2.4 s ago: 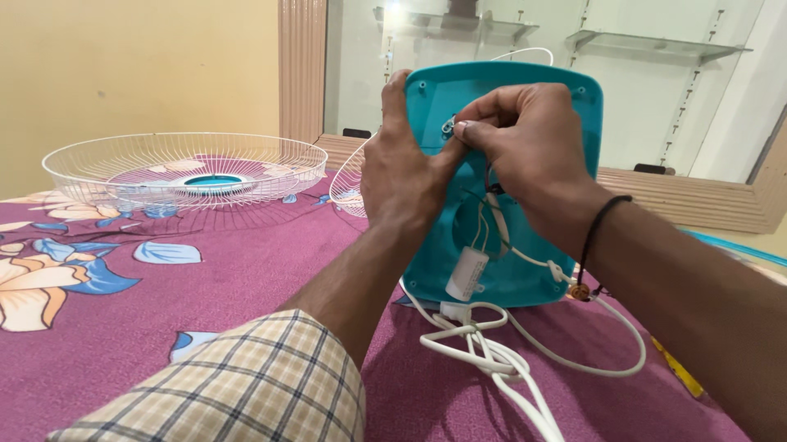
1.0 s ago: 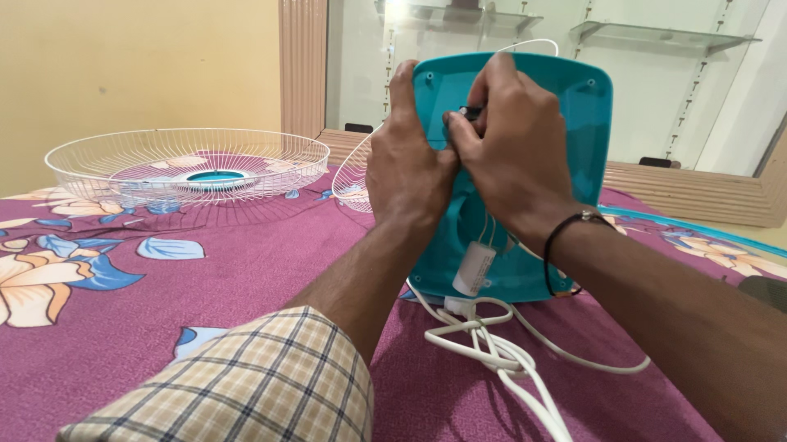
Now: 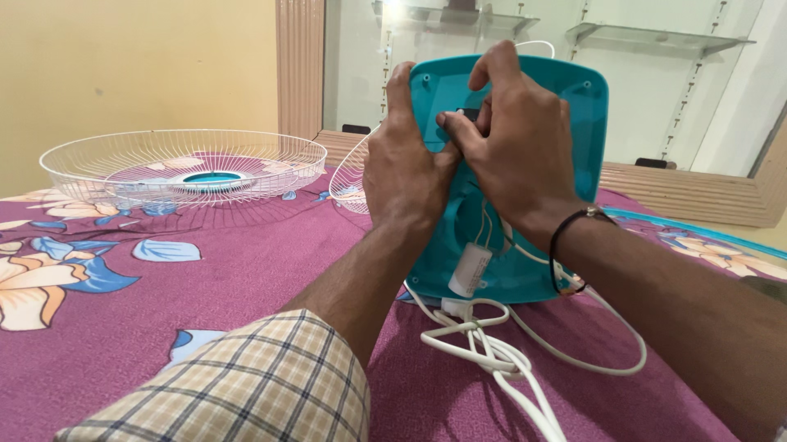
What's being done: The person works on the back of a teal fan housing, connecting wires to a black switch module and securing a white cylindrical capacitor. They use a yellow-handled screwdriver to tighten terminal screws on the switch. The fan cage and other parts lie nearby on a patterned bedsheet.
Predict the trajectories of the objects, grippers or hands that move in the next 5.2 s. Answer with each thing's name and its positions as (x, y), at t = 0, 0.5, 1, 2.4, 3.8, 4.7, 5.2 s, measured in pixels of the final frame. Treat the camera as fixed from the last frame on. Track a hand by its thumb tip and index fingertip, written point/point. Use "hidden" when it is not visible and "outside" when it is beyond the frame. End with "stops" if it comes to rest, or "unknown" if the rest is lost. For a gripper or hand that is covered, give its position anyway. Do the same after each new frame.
left hand: (457, 129)/(401, 63) (453, 144)/(403, 65) (457, 135)/(398, 64) (458, 132)/(398, 66) (483, 129)/(397, 70) (471, 194)/(462, 165) (493, 285)/(459, 196)
right hand: (444, 114)/(475, 90) (431, 113)/(465, 123) (453, 125)/(450, 103) (447, 123)/(452, 121) (508, 115)/(518, 126) (568, 220)/(570, 236) (561, 231)/(561, 246)

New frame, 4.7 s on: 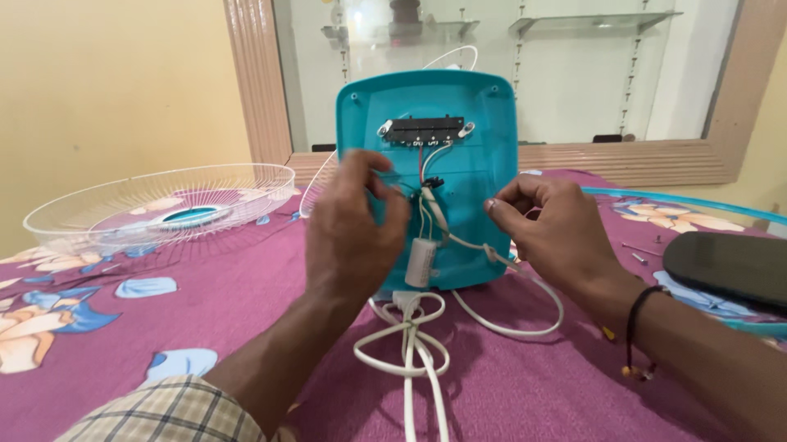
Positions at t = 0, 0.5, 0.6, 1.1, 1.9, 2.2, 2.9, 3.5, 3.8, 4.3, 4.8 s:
white cylindrical capacitor: (421, 262) (418, 258) (412, 252) (376, 190) (413, 195) (410, 176) (415, 171) (414, 180) (412, 181) (416, 172) (420, 167)
left hand: (397, 195)/(385, 170) (429, 274)/(392, 198) (418, 266)/(387, 192) (392, 200)/(378, 173) (423, 217)/(415, 186) (413, 190)/(407, 156) (412, 180)/(395, 158) (396, 184)/(395, 161) (395, 179)/(390, 159) (389, 170)/(389, 145) (395, 199)/(388, 147)
right hand: (488, 205)/(495, 219) (484, 216)/(489, 229) (480, 218)/(485, 229) (451, 235)/(453, 231) (456, 198)/(456, 189) (456, 188)/(471, 176) (442, 189)/(443, 136) (427, 196)/(417, 168) (421, 208)/(411, 170) (423, 190)/(417, 163) (429, 187)/(423, 157)

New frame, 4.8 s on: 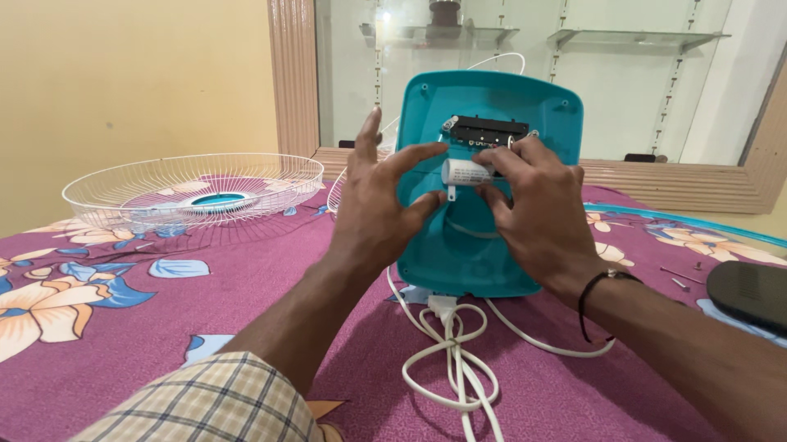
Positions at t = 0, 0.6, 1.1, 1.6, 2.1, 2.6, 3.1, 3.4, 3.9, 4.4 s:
teal fan housing: (486, 183) (487, 184) (487, 182) (485, 181) (477, 184) (476, 186) (472, 185) (470, 186) (471, 188) (473, 192)
left hand: (445, 202)/(444, 149) (459, 182)/(456, 157) (464, 183)/(447, 164) (460, 177)/(445, 160) (451, 184)/(439, 168) (454, 186)/(437, 171) stops
right hand: (480, 193)/(477, 163) (484, 190)/(479, 160) (483, 190)/(479, 162) (488, 203)/(492, 152) (549, 224)/(571, 165) (671, 264)/(668, 257) (710, 325)/(711, 321) (670, 345)/(661, 335) (667, 309)/(676, 320) (516, 226)/(513, 221)

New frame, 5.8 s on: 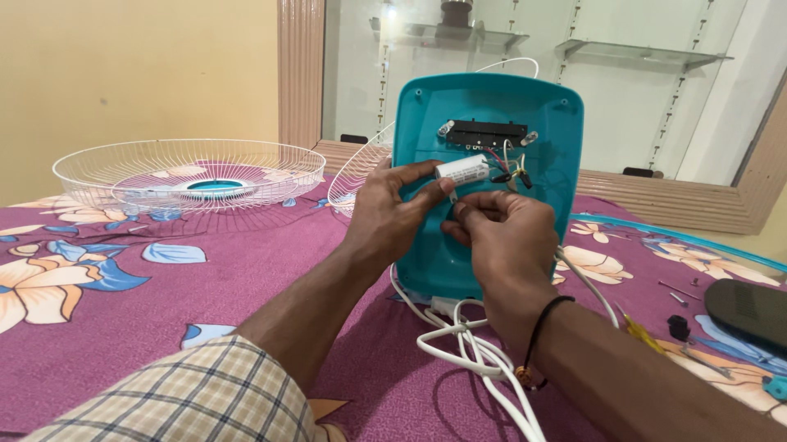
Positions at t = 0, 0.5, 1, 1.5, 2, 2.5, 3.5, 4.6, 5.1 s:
right hand: (462, 206)/(458, 204) (458, 204)/(455, 203) (459, 202)/(455, 209) (451, 197)/(445, 224) (452, 190)/(454, 221) (453, 208)/(455, 192) (452, 191)/(463, 207) (452, 204)/(470, 215) (453, 200)/(460, 201)

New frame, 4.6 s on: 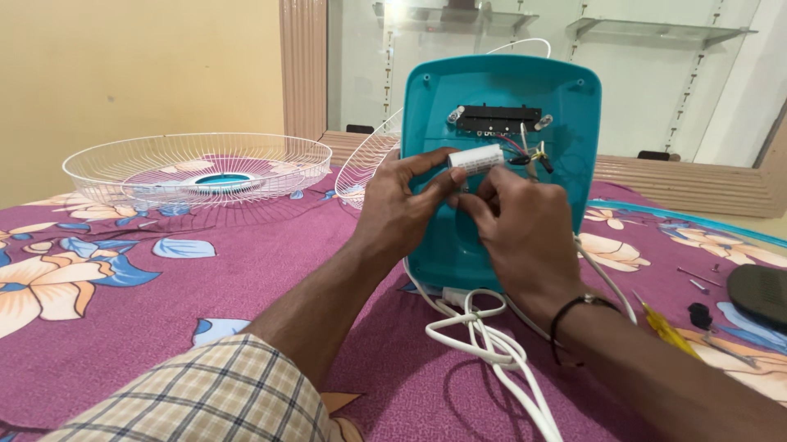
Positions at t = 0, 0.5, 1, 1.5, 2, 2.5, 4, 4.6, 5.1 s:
white cylindrical capacitor: (476, 158) (474, 160) (471, 164) (469, 167) (470, 163) (462, 171) stops
yellow-handled screwdriver: (668, 331) (668, 331) (668, 331) (668, 331) (668, 331) (668, 331) (687, 153) (629, 163) (640, 175)
left hand: (464, 176)/(456, 158) (462, 176)/(455, 159) (461, 176)/(448, 161) (466, 181)/(447, 166) (469, 181)/(444, 164) (419, 145)/(408, 138) (421, 177)/(406, 134) (441, 124)/(421, 46) (531, 101)/outside
right hand: (460, 194)/(479, 205) (460, 190)/(468, 191) (477, 207)/(477, 208) (600, 223)/(596, 233) (643, 236)/(637, 245) (665, 307)/(673, 320) (672, 170)/(683, 159) (604, 165)/(606, 156) (615, 174)/(617, 167)

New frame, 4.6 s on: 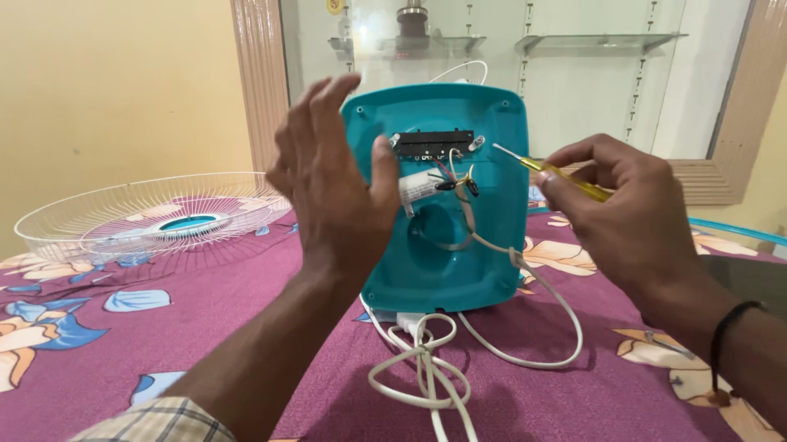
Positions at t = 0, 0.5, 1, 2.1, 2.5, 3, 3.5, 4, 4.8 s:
yellow-handled screwdriver: (563, 178) (576, 188) (592, 173) (553, 178) (544, 180) (542, 180) (538, 171) (531, 176) (547, 166)
left hand: (382, 152)/(349, 80) (476, 120)/outside (475, 170)/(461, 89) (457, 166)/(433, 104) (460, 169)/(435, 99) stops
right hand: (544, 180)/(547, 170) (557, 187)/(561, 179) (576, 169)/(578, 160) (537, 181)/(530, 162) (525, 182)/(519, 161) (523, 180)/(516, 162) (519, 169)/(516, 155) (529, 159)/(516, 177) (521, 168)/(525, 151)

